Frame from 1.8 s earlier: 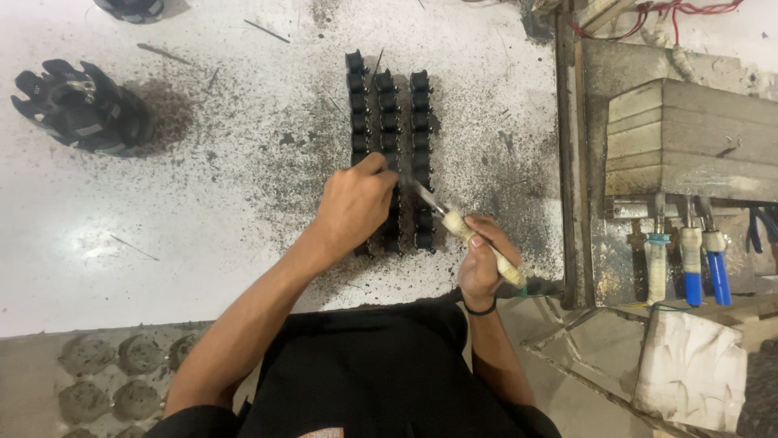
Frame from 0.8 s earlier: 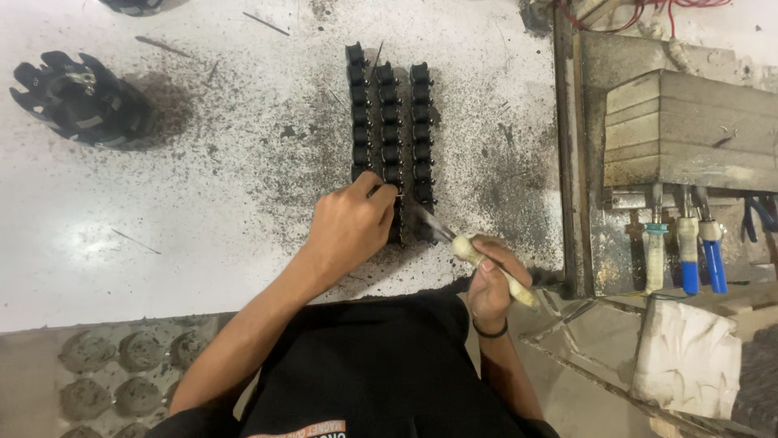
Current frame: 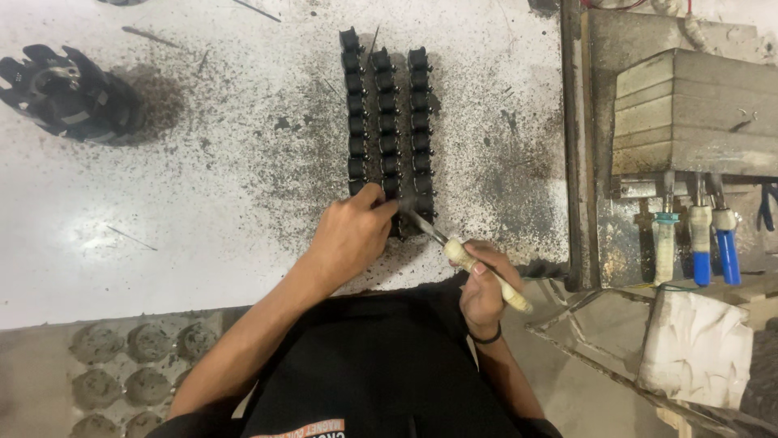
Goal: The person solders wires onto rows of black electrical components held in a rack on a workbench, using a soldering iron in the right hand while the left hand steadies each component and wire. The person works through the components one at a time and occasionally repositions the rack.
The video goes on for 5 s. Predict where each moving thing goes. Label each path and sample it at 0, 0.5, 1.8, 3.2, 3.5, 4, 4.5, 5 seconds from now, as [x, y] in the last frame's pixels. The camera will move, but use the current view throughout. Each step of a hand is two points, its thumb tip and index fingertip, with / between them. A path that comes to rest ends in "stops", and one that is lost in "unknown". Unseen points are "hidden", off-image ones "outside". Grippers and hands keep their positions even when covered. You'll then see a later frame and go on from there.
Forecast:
cream-handled soldering iron: [467, 260] [466, 266] [470, 281] [483, 283] [482, 283] [507, 270] [486, 286] [487, 290]
thin silver solder wire: hidden hidden [275, 301] [305, 294] [300, 297] hidden hidden hidden
left hand: [381, 220]/[392, 206] [384, 216]/[392, 208] [386, 239]/[393, 226] [401, 246]/[402, 227] [408, 251]/[400, 233] [376, 241]/[397, 221] [409, 243]/[417, 228] [410, 241]/[418, 226]
right hand: [480, 268]/[472, 251] [475, 274]/[470, 257] [485, 291]/[479, 270] [504, 295]/[496, 274] [499, 294]/[493, 274] [532, 287]/[526, 265] [505, 301]/[500, 281] [500, 305]/[497, 286]

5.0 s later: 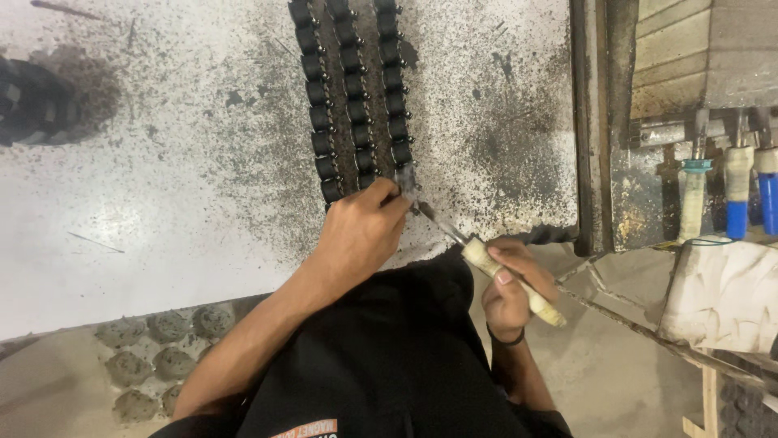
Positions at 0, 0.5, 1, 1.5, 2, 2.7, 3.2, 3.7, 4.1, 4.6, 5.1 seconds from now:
cream-handled soldering iron: [486, 262] [483, 264] [536, 246] [489, 228] [491, 226] [491, 227] [495, 232] [488, 205] stops
left hand: [399, 216]/[407, 199] [396, 212]/[407, 195] [388, 218]/[402, 201] [392, 191]/[404, 173] [399, 193]/[407, 176] [398, 185]/[407, 172] [395, 181]/[405, 169] [392, 151]/[412, 127] [394, 162]/[402, 151] [395, 161]/[407, 150] [396, 157]/[407, 147]
right hand: [501, 277]/[497, 256] [498, 274]/[495, 254] [557, 261]/[550, 240] [512, 241]/[503, 218] [512, 237]/[503, 219] [513, 241]/[502, 219] [510, 238]/[503, 224] [511, 213]/[506, 194] [506, 211]/[498, 193] [508, 209]/[496, 193] [509, 212]/[502, 196]

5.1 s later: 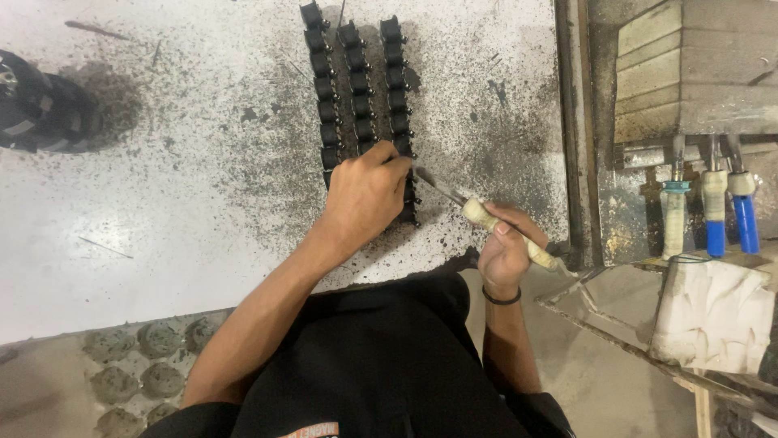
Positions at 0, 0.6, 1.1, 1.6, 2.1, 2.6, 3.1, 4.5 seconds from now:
cream-handled soldering iron: [485, 218] [489, 217] [646, 240] [633, 200] stops
blue soldering iron with yellow cord: [742, 189] [742, 189] [742, 189] [732, 197] [680, 296] [461, 177] [520, 43] [496, 74]
thin silver solder wire: hidden hidden hidden hidden [470, 268] [417, 277] [251, 307] [312, 197]
left hand: [397, 173]/[408, 163] [402, 173]/[403, 167] [433, 269]/[435, 268] [425, 264]/[427, 260] [458, 267]/[466, 262] [465, 212]/[480, 212] [246, 32]/[285, 42] [385, 31]/[387, 35]
right hand: [504, 228]/[497, 212] [513, 226]/[507, 209] [667, 289]/[641, 266] [748, 197]/[761, 187] [648, 300]/[678, 314] [431, 291]/[469, 243] [551, 39]/[512, 26] [495, 67]/[486, 57]

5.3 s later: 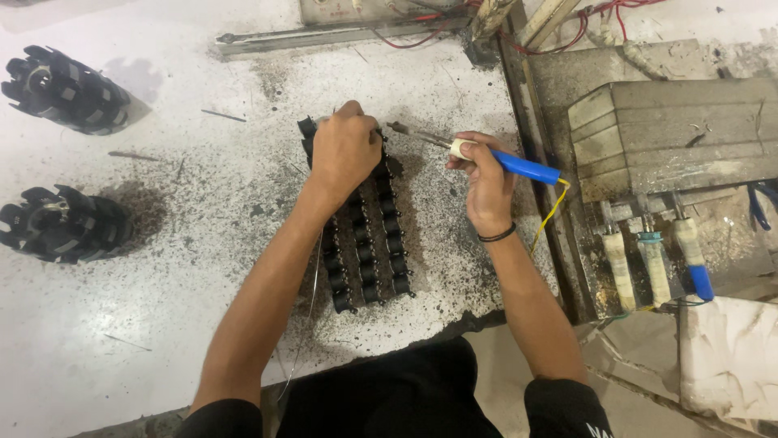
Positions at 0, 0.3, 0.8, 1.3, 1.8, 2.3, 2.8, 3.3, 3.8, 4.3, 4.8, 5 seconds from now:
blue soldering iron with yellow cord: [473, 152] [471, 152] [479, 157] [475, 161] [475, 164] [479, 161] [477, 161] [492, 184] [481, 187] stops
thin silver solder wire: [316, 273] [314, 273] [319, 272] [317, 277] [322, 278] [319, 278] [320, 281] [319, 284] [321, 284] stops
left hand: [369, 131]/[373, 131] [369, 128]/[374, 129] [371, 144]/[375, 140] [373, 146]/[377, 142] [376, 149]/[379, 147] [375, 146]/[378, 144] [375, 146]/[378, 143] [370, 153]/[376, 145] [375, 168]/[379, 164] stops
right hand: [470, 145]/[462, 137] [469, 146]/[461, 138] [480, 149]/[471, 146] [471, 155]/[460, 150] [473, 155]/[462, 151] [476, 153]/[466, 149] [476, 154]/[466, 149] [492, 176]/[483, 169] [479, 179]/[469, 173] stops

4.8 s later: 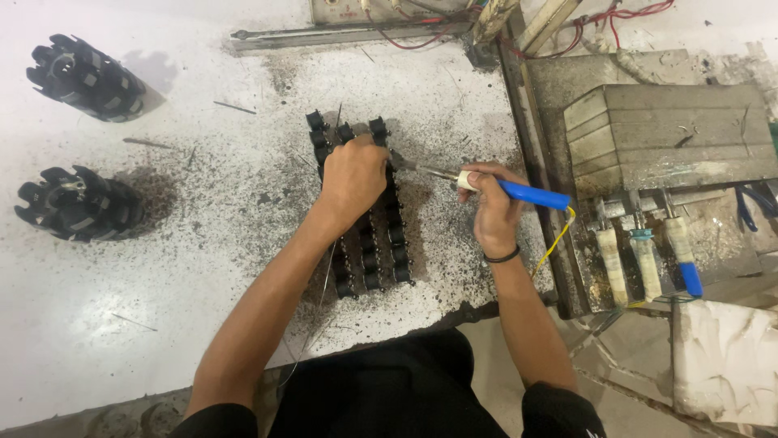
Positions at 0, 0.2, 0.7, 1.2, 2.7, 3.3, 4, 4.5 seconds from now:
blue soldering iron with yellow cord: [479, 183] [479, 182] [480, 182] [482, 207] [486, 209] [506, 216] [485, 228] [486, 227]
thin silver solder wire: [327, 275] [327, 275] [328, 276] [323, 289] [329, 295] [327, 293] [317, 327] hidden
left hand: [379, 162]/[381, 164] [379, 162]/[380, 163] [383, 157]/[382, 158] [379, 182]/[385, 176] [386, 180]/[388, 181] [380, 173]/[379, 168] [388, 200]/[388, 195] [387, 197]/[394, 195]
right hand: [479, 174]/[471, 171] [479, 174]/[471, 169] [483, 175]/[474, 168] [482, 203]/[476, 194] [486, 204]/[480, 195] [502, 211]/[497, 199] [486, 225]/[476, 214] [488, 221]/[481, 213]

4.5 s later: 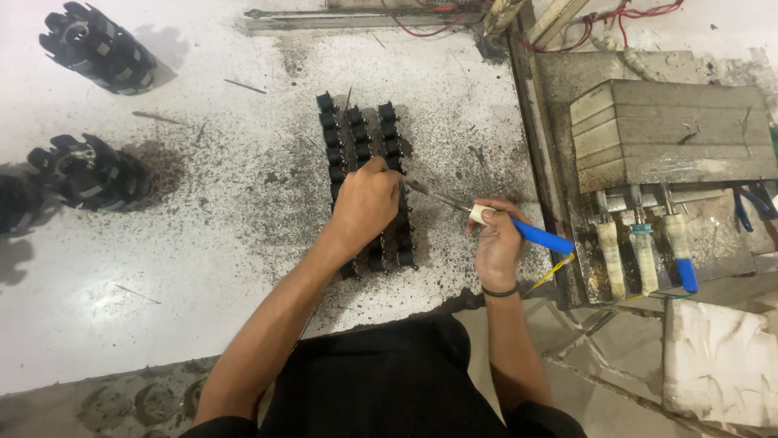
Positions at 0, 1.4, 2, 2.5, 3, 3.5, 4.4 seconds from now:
blue soldering iron with yellow cord: [489, 218] [493, 238] [491, 237] [492, 236] [491, 234] [492, 235] [500, 231]
left hand: [392, 184]/[399, 183] [384, 194]/[387, 184] [397, 209]/[398, 203] [393, 206]/[402, 199] [392, 202]/[400, 196] [396, 202]/[398, 197] [397, 195]/[397, 193]
right hand: [490, 212]/[484, 204] [495, 236]/[489, 223] [493, 235]/[485, 225] [494, 233]/[486, 225] [496, 233]/[489, 224] [494, 233]/[486, 223] [505, 230]/[500, 220]

